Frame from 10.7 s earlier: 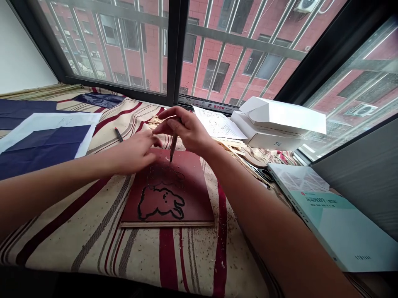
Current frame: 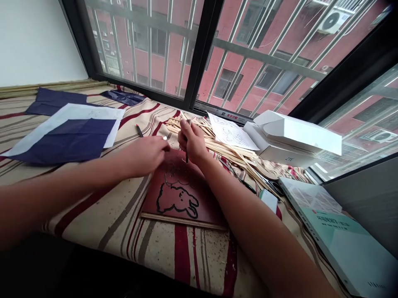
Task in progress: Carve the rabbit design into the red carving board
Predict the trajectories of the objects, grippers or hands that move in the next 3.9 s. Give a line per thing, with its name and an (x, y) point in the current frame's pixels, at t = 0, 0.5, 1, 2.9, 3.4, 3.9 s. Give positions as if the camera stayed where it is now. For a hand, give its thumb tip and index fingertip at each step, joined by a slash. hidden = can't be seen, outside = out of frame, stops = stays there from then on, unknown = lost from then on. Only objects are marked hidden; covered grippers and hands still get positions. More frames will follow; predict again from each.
left hand: (163, 155)/(165, 154) (176, 151)/(179, 155) (182, 151)/(179, 158) unknown
right hand: (179, 115)/(186, 135) (189, 113)/(191, 134) (185, 110)/(193, 133) (174, 119)/(184, 140) (173, 118)/(185, 138) (193, 113)/(196, 135)

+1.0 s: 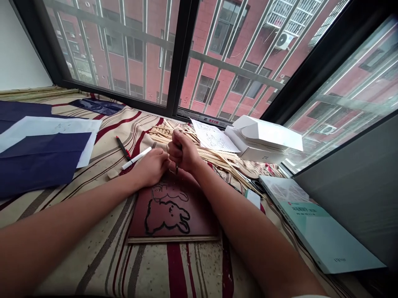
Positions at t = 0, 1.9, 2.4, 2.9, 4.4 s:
slim metal carving knife: (177, 153) (171, 157) (171, 155) (181, 152) (185, 178)
right hand: (168, 122)/(178, 144) (158, 133)/(169, 151) (156, 130)/(170, 149) (176, 123)/(181, 144) (167, 148)/(181, 162)

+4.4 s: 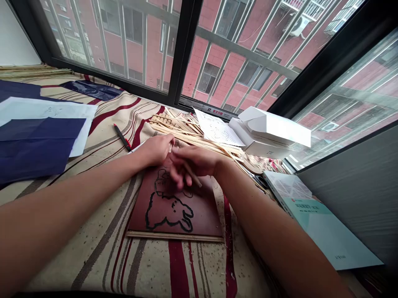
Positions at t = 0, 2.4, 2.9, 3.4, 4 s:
slim metal carving knife: (189, 171) (184, 143) (182, 144) (180, 146) (184, 141)
right hand: (170, 138)/(185, 154) (174, 122)/(180, 133) (172, 118)/(182, 137) (166, 120)/(177, 135) (178, 99)/(184, 132)

